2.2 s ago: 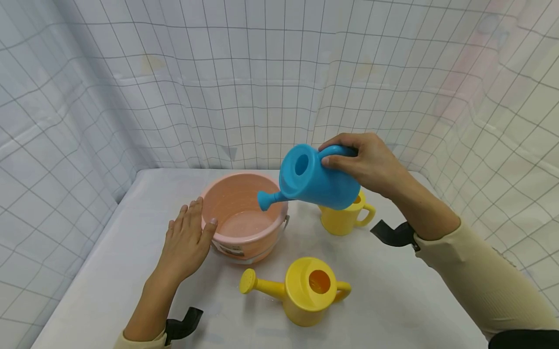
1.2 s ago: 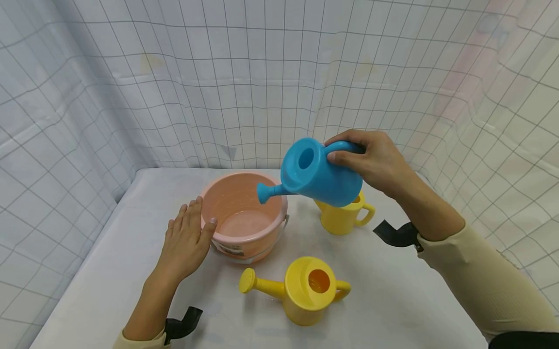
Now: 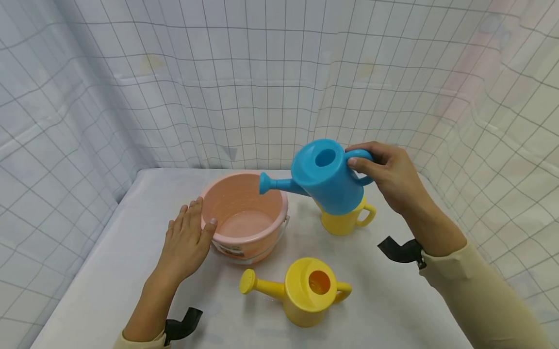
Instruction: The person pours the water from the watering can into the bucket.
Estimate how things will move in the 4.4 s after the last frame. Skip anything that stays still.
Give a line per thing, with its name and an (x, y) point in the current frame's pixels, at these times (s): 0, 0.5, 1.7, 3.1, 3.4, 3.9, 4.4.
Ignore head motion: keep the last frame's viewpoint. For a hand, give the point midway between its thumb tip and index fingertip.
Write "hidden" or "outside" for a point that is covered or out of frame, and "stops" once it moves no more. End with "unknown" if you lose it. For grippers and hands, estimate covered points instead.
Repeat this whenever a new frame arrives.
blue watering can: (327, 177) (327, 178) (328, 190) (343, 194) (349, 199) (353, 209) (355, 217)
right hand: (338, 156) (342, 159) (345, 174) (365, 184) (370, 192) (373, 203) (375, 213)

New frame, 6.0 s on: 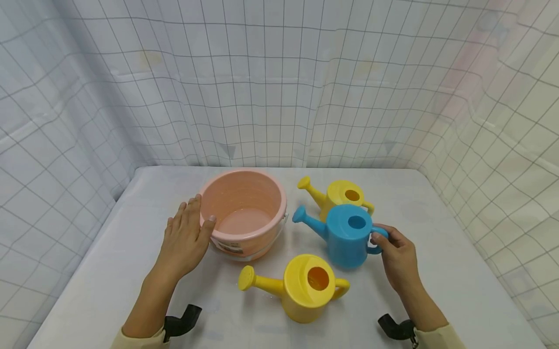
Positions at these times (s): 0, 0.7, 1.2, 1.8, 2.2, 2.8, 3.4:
right hand: (363, 229) (358, 233) (356, 235) (353, 238) (353, 240) (354, 240) (363, 230)

